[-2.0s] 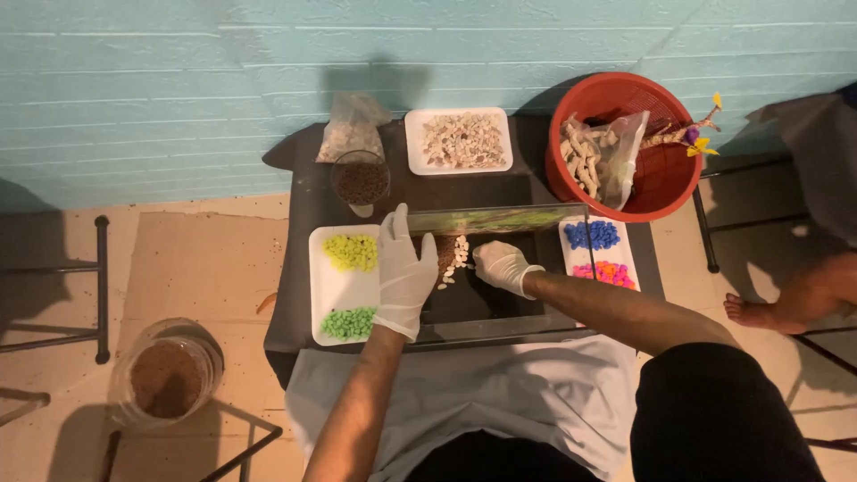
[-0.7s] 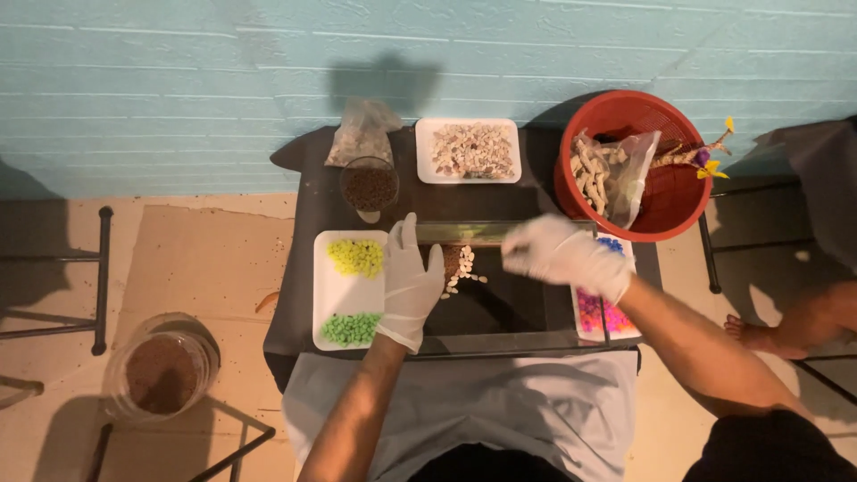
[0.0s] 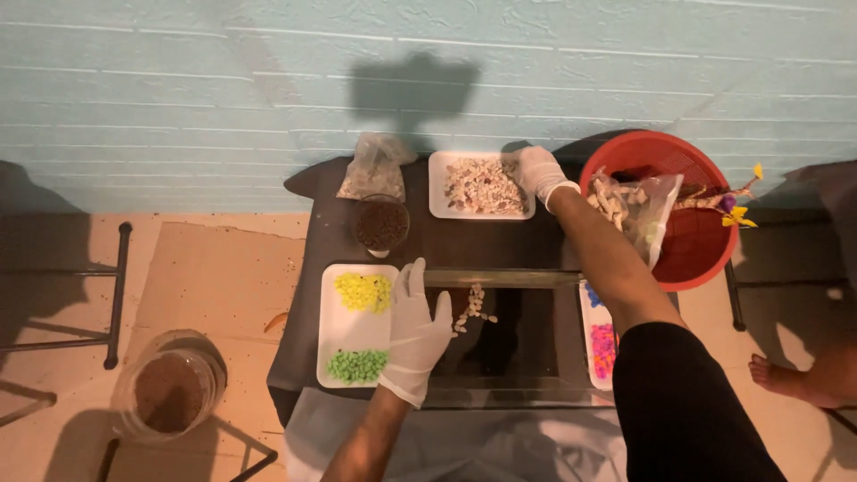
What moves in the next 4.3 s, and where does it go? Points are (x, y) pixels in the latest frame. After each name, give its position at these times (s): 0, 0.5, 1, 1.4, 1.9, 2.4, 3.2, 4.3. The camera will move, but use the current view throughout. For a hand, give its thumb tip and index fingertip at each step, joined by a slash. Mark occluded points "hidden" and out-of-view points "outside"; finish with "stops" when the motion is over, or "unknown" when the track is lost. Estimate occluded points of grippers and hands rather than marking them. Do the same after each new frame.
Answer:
pinch of white pebbles: (514, 166) (510, 176) (518, 167) (488, 311) (480, 321) (476, 319) (468, 319) (466, 324)
right hand: (511, 167)/(511, 165) (504, 176)/(511, 173) (514, 174)/(514, 174) (494, 322)/(485, 316) (483, 335)/(476, 334) (474, 324)/(475, 327) (466, 332)/(466, 325) (474, 325)/(471, 316)

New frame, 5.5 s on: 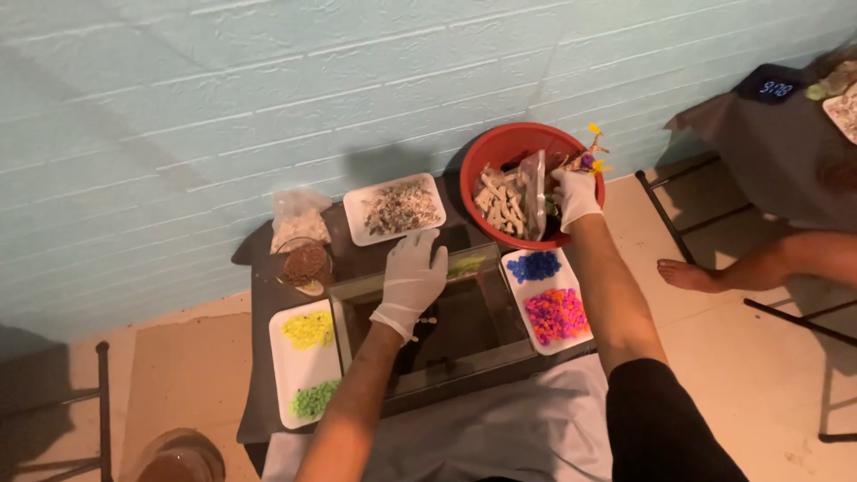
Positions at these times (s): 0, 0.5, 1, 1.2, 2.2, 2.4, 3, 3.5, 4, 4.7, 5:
artificial plant with yellow flowers: (578, 163) (585, 160) (614, 165) (571, 214) (393, 329) (381, 333) (388, 338) (379, 341) (378, 341) (366, 338) (366, 338)
left hand: (443, 249)/(437, 232) (458, 239)/(454, 226) (477, 248)/(479, 231) (491, 264)/(486, 231) (383, 313)/(379, 292) (380, 312)/(382, 293) (378, 334)/(384, 310) (341, 320)/(349, 310) (335, 325)/(338, 307) stops
right hand: (546, 172)/(563, 172) (575, 164)/(576, 167) (593, 177)/(596, 183) (542, 216)/(549, 212) (411, 316)/(405, 290) (402, 323)/(392, 299) (420, 307)/(431, 317) (382, 322)/(392, 327) (380, 326)/(390, 325) (370, 321)/(373, 320) (376, 321)/(375, 319)

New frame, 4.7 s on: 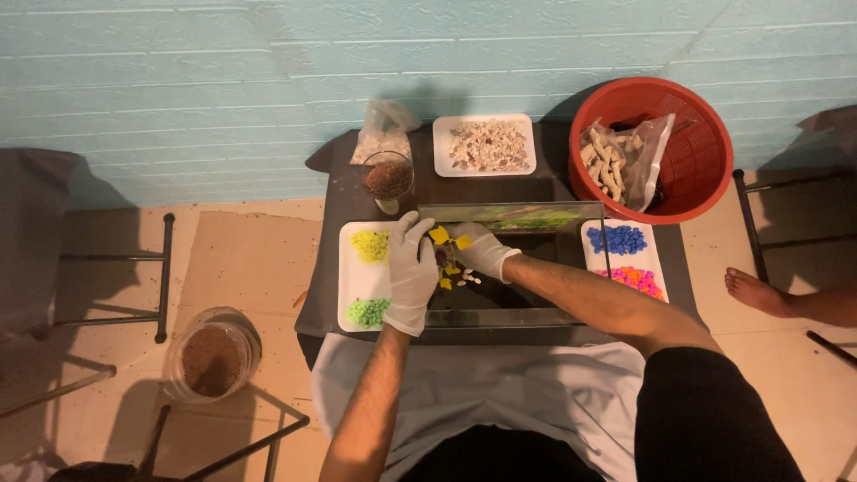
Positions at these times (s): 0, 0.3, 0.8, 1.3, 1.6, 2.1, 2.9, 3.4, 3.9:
artificial plant with yellow flowers: (446, 257) (448, 257) (447, 255) (445, 254) (449, 233) stops
left hand: (422, 234)/(430, 217) (422, 236)/(430, 218) (422, 237)/(430, 218) (420, 239)/(424, 211) (421, 251)/(415, 216) (414, 219)/(413, 189) (433, 209)/(432, 185) (440, 210)/(432, 183) (441, 210)/(432, 184)
right hand: (444, 244)/(445, 245) (450, 246)/(449, 243) (454, 244)/(465, 249) (457, 249)/(454, 235) (489, 261)/(480, 251) (525, 170)/(523, 161) (485, 259)/(482, 254) (472, 268)/(475, 270) (467, 269)/(473, 271)

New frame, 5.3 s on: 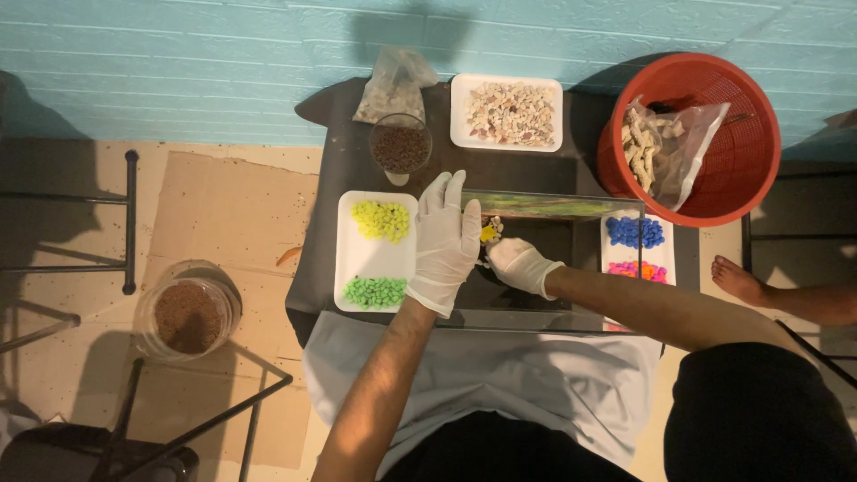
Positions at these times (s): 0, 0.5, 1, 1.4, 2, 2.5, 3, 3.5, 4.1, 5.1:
right hand: (494, 257)/(500, 265) (500, 271)/(508, 270) (503, 273)/(510, 268) (504, 272)/(512, 267) (512, 268)/(515, 266) (505, 270)/(512, 267) (511, 273)/(516, 269) (548, 216)/(543, 204) (655, 173)/(656, 159) (616, 286)/(614, 266)

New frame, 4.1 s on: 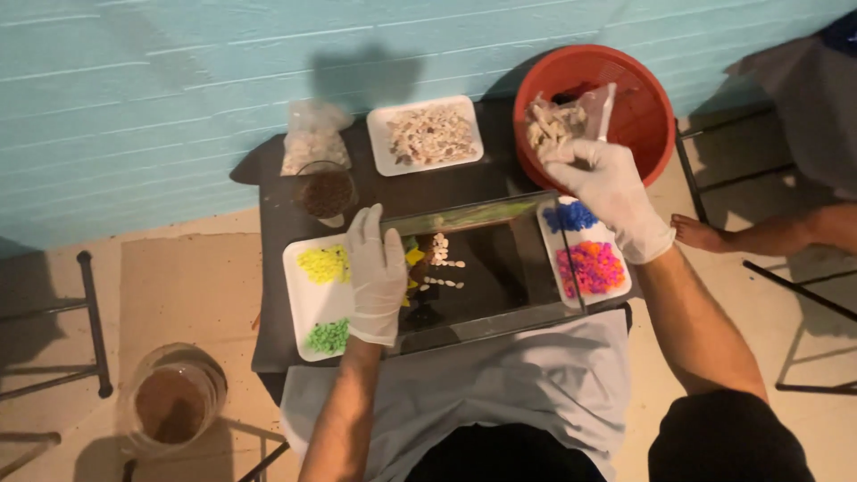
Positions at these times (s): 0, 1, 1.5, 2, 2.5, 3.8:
handful of pink and orange pebbles: hidden (586, 261) (575, 253) (576, 252) (585, 253) (511, 265)
right hand: (545, 164)/(543, 152) (569, 270)/(562, 252) (562, 256)/(559, 246) (572, 253)/(572, 249) (580, 250)/(576, 244) (496, 274)/(486, 274)

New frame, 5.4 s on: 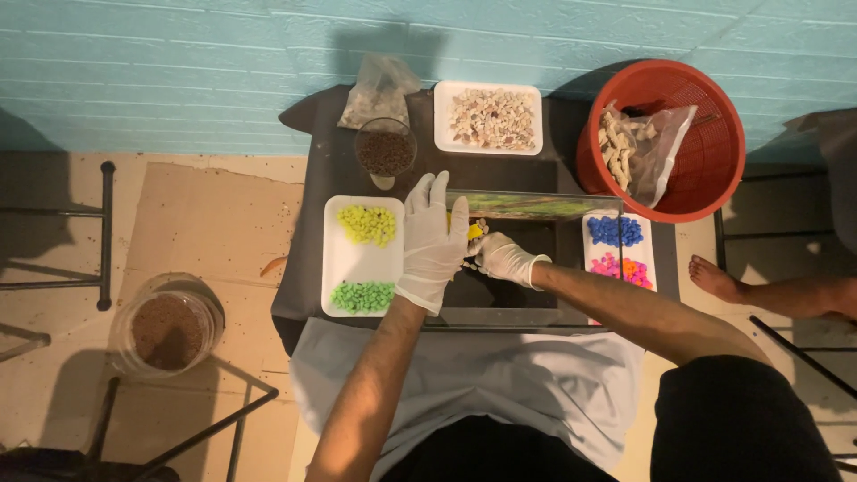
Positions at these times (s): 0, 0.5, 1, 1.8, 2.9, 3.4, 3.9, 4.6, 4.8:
right hand: (473, 260)/(469, 262) (472, 261)/(471, 261) (471, 261)/(469, 260) (469, 261)/(476, 254) (472, 249)/(470, 252) (476, 246)/(475, 246) (474, 247)/(472, 249) (649, 262)/(644, 247) (642, 266)/(641, 255)

